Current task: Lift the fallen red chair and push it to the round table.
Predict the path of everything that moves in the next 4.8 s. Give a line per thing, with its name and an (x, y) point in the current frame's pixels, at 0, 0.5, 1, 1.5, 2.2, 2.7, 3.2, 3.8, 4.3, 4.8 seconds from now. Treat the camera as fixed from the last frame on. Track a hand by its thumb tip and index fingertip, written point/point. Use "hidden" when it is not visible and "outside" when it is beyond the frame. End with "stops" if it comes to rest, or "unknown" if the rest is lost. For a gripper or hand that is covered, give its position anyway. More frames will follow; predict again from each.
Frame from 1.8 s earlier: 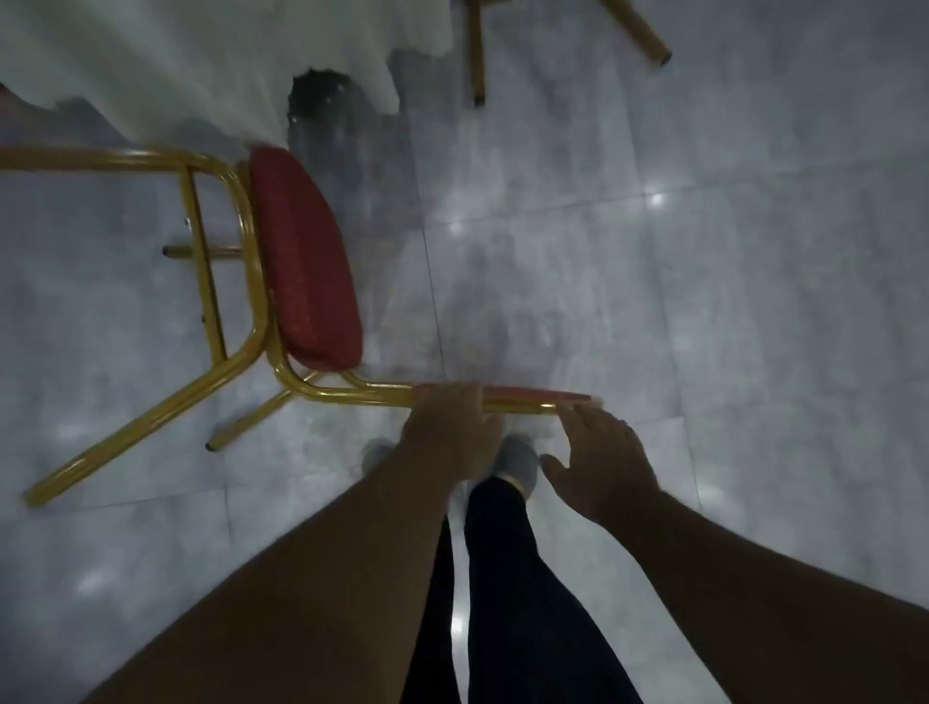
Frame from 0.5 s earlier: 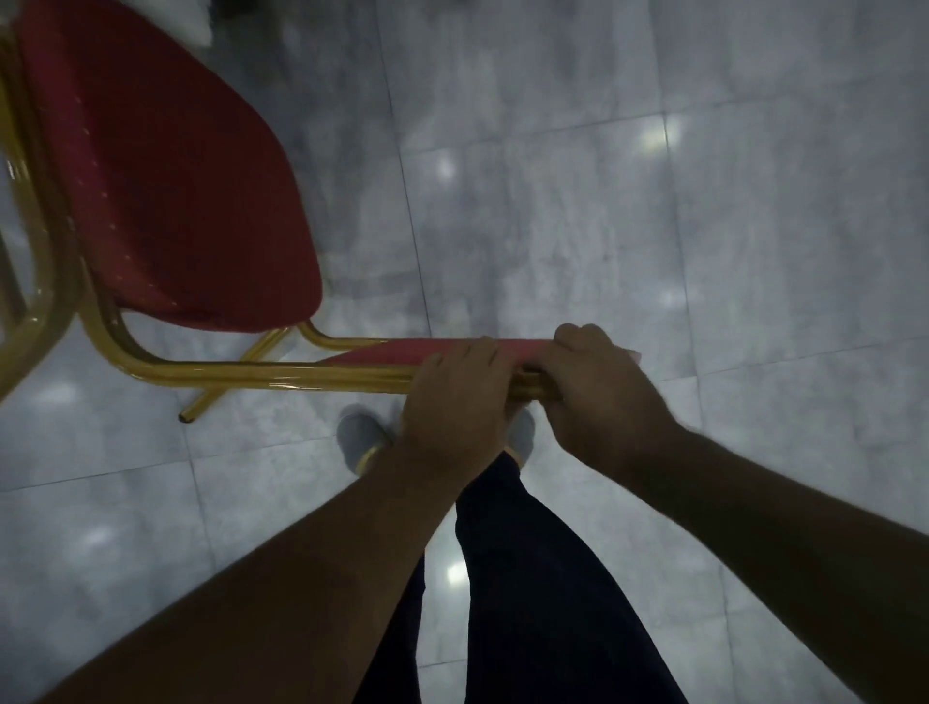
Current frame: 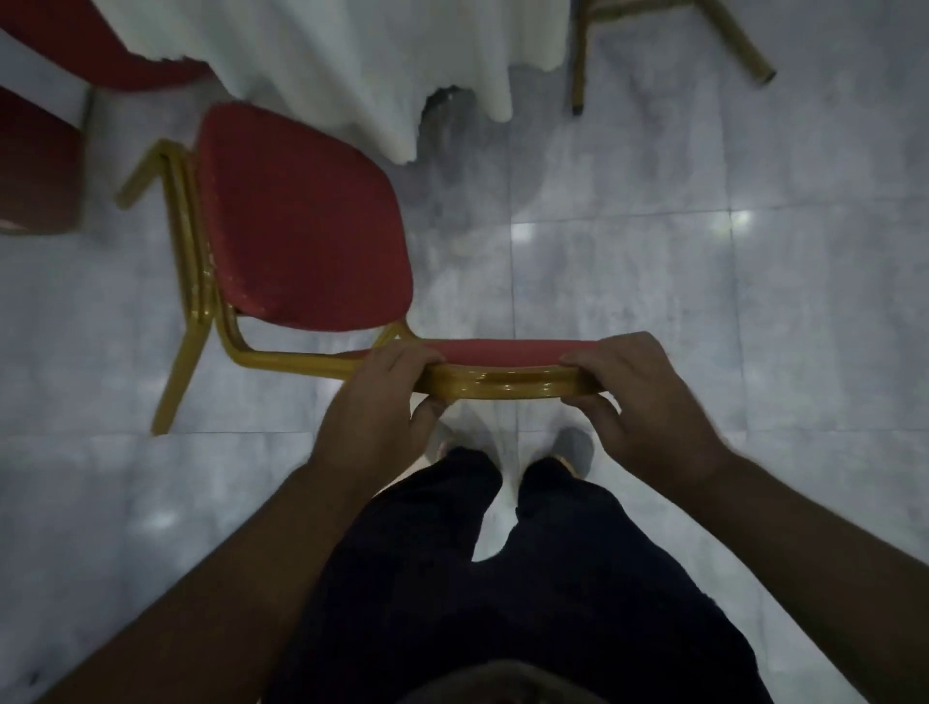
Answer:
red chair with gold frame: (319, 290) (256, 303) (185, 314) (199, 280) (339, 199) (350, 185) (344, 163) (343, 135) (340, 110) (292, 108)
left hand: (445, 396)/(440, 363) (86, 522)/(91, 479) outside outside outside outside outside outside outside outside
right hand: (572, 389)/(568, 361) (90, 533)/(132, 469) outside outside outside/(50, 271) (33, 209)/(103, 206) (22, 130)/(96, 136) outside/(88, 63) outside/(78, 52) outside

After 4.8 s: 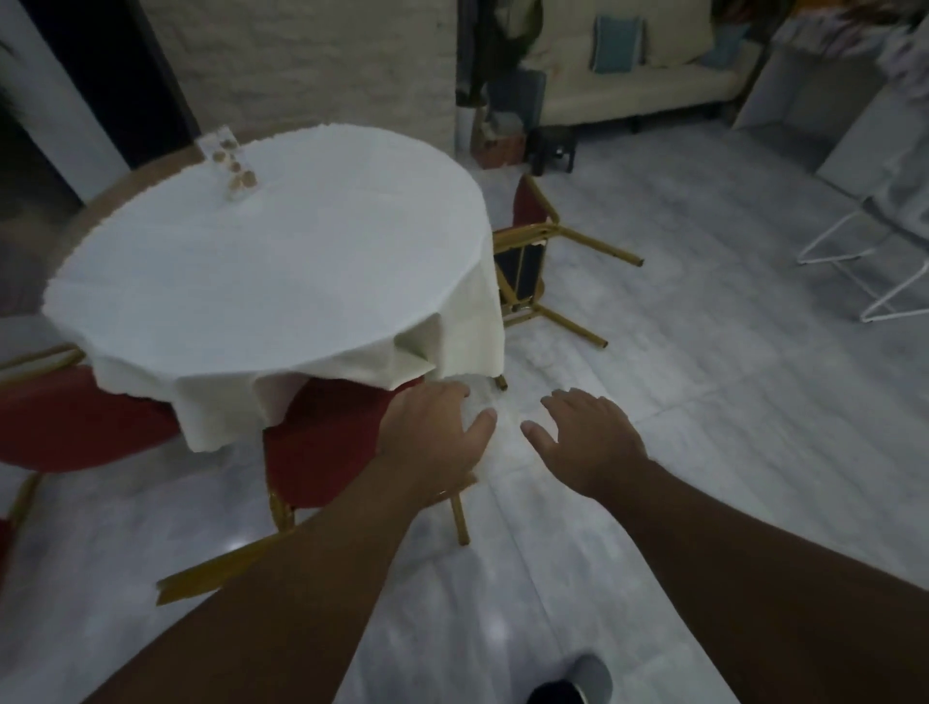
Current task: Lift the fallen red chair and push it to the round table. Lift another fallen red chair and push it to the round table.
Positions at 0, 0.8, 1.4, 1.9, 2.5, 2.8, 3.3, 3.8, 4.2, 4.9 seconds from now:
red chair with gold frame: (525, 261) (525, 261) (525, 261) (525, 261) (525, 261) (525, 261) (525, 261) (525, 261) (530, 263) (542, 244)
left hand: (488, 408)/(462, 406) (730, 226)/(694, 232) (769, 167)/(743, 171) (740, 129)/(715, 135) (669, 99)/(650, 109) (640, 94)/(624, 107) (594, 111)/(586, 127) (566, 140)/(554, 152) (547, 175)/(539, 185) (554, 152)/(548, 159)
right hand: (526, 418)/(544, 394) (783, 234)/(788, 235) (808, 171)/(811, 173) (758, 132)/(754, 136) (682, 89)/(674, 93) (649, 82)/(635, 85) (594, 92)/(579, 96) (563, 132)/(550, 139) (546, 172)/(535, 176) (556, 151)/(549, 152)

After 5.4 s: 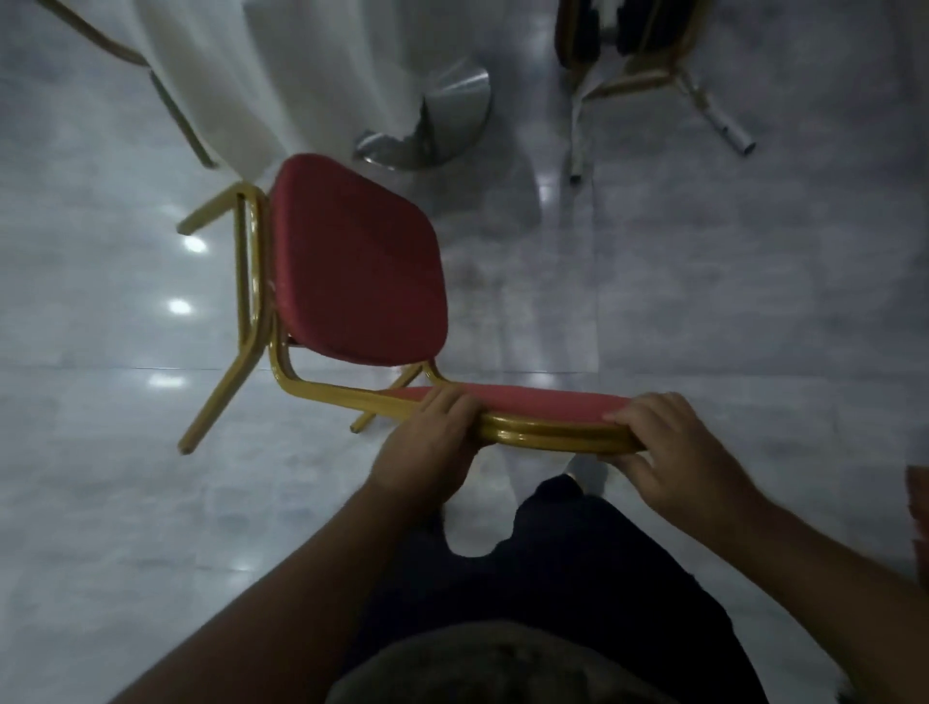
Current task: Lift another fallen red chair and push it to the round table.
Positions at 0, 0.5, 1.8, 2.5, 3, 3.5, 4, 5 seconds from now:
red chair with gold frame: (363, 319) (166, 357) (21, 292) (85, 207) (92, 157) (81, 123) (65, 103) (24, 70)
left hand: (479, 442)/(478, 416) (116, 560)/(130, 503) outside outside outside (2, 164)/outside outside/(6, 157) (7, 91)/(27, 114)
right hand: (601, 449)/(610, 426) (106, 574)/(147, 518) outside (8, 308)/(61, 298) (34, 205)/(103, 214) (37, 151)/(112, 171) (43, 120)/(118, 145) (46, 76)/(128, 113)

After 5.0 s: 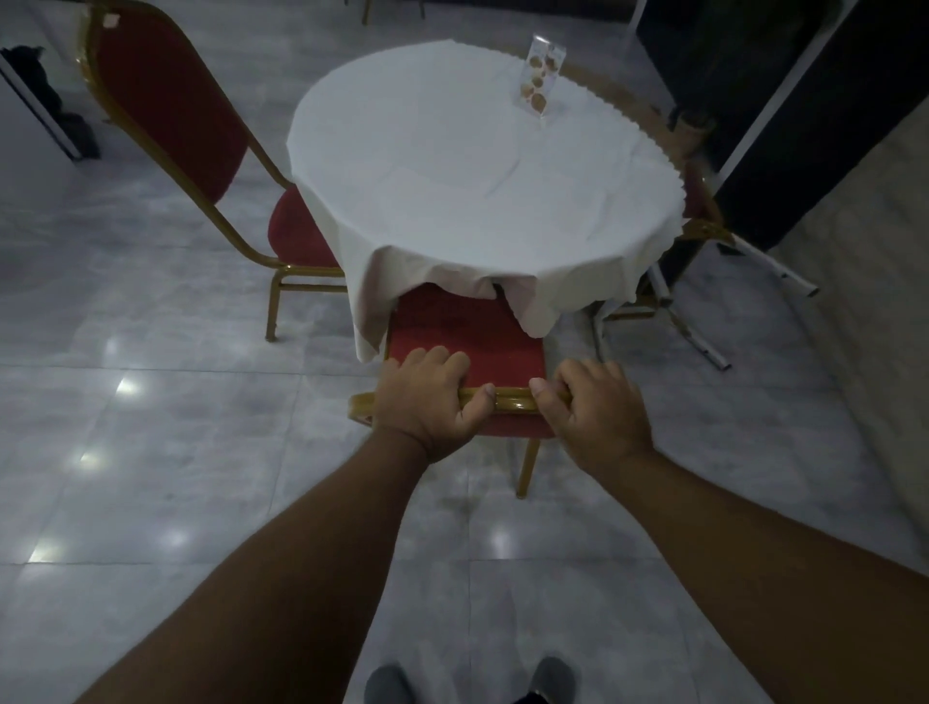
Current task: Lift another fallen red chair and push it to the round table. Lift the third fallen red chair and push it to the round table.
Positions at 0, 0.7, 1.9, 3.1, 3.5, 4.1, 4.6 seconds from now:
red chair with gold frame: (472, 360) (465, 390) stops
red chair with white-wrapped legs: (685, 254) (685, 254) (685, 254) (685, 254) (685, 254) (685, 254) (663, 264)
left hand: (486, 382)/(454, 387) (796, 375)/(759, 338) outside (901, 117)/(865, 124) (817, 110)/(792, 123) (743, 151)/(727, 159) (707, 181)/(690, 186)
right hand: (538, 381)/(567, 401) (830, 404)/(832, 393) outside (918, 117)/(899, 114) (837, 103)/(821, 106) (754, 134)/(736, 134) (705, 176)/(685, 173)

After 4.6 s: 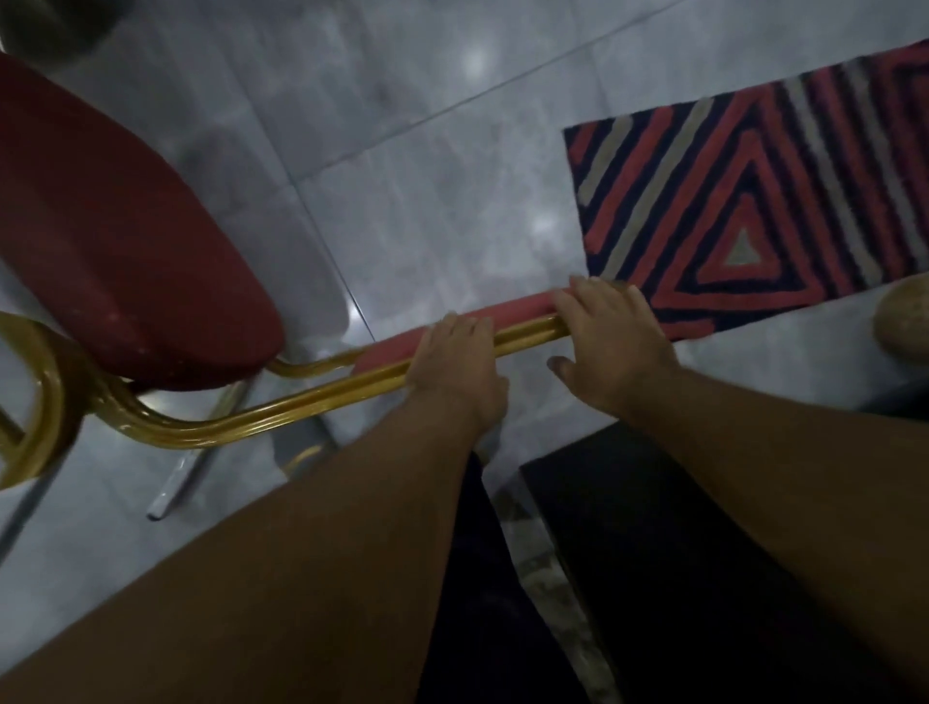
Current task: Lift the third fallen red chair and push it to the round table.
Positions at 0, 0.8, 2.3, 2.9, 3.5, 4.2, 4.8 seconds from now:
red chair with white-wrapped legs: (167, 312) (100, 330) outside hidden hidden hidden hidden
left hand: (506, 368)/(485, 318) (514, 404)/(497, 368) unknown
right hand: (545, 358)/(553, 288) (552, 389)/(548, 360) unknown

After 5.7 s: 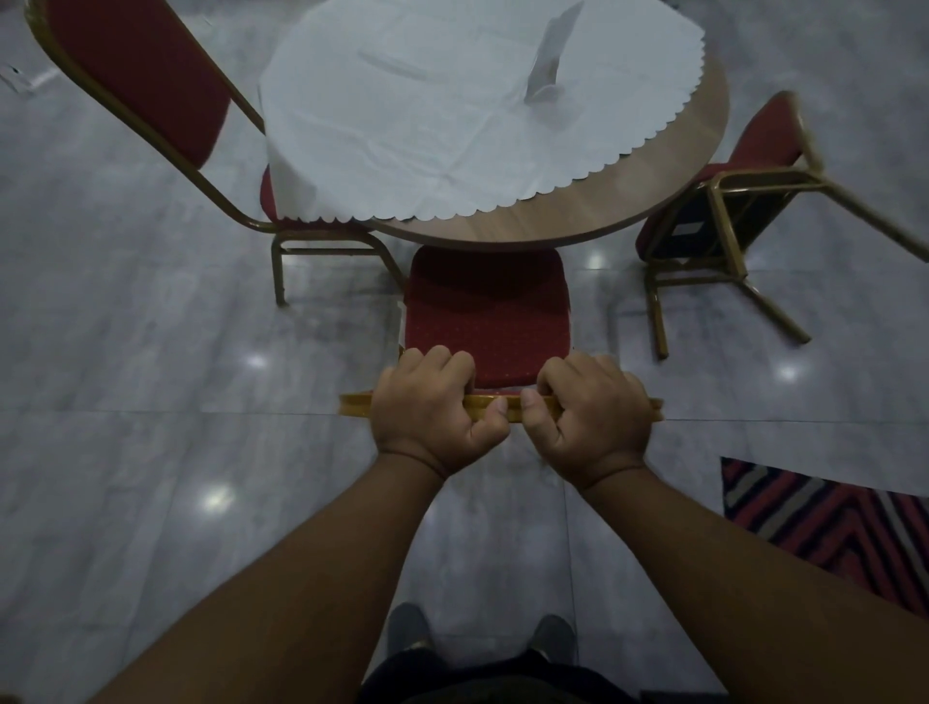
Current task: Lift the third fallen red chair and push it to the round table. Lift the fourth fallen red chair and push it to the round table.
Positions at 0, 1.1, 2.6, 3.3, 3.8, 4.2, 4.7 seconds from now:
red chair with white-wrapped legs: (488, 341) (480, 312) (827, 182) hidden hidden hidden hidden
left hand: (498, 387)/(457, 391) (502, 371)/(469, 375) outside outside outside outside outside
right hand: (529, 382)/(553, 396) (522, 365)/(555, 383) outside outside outside outside outside

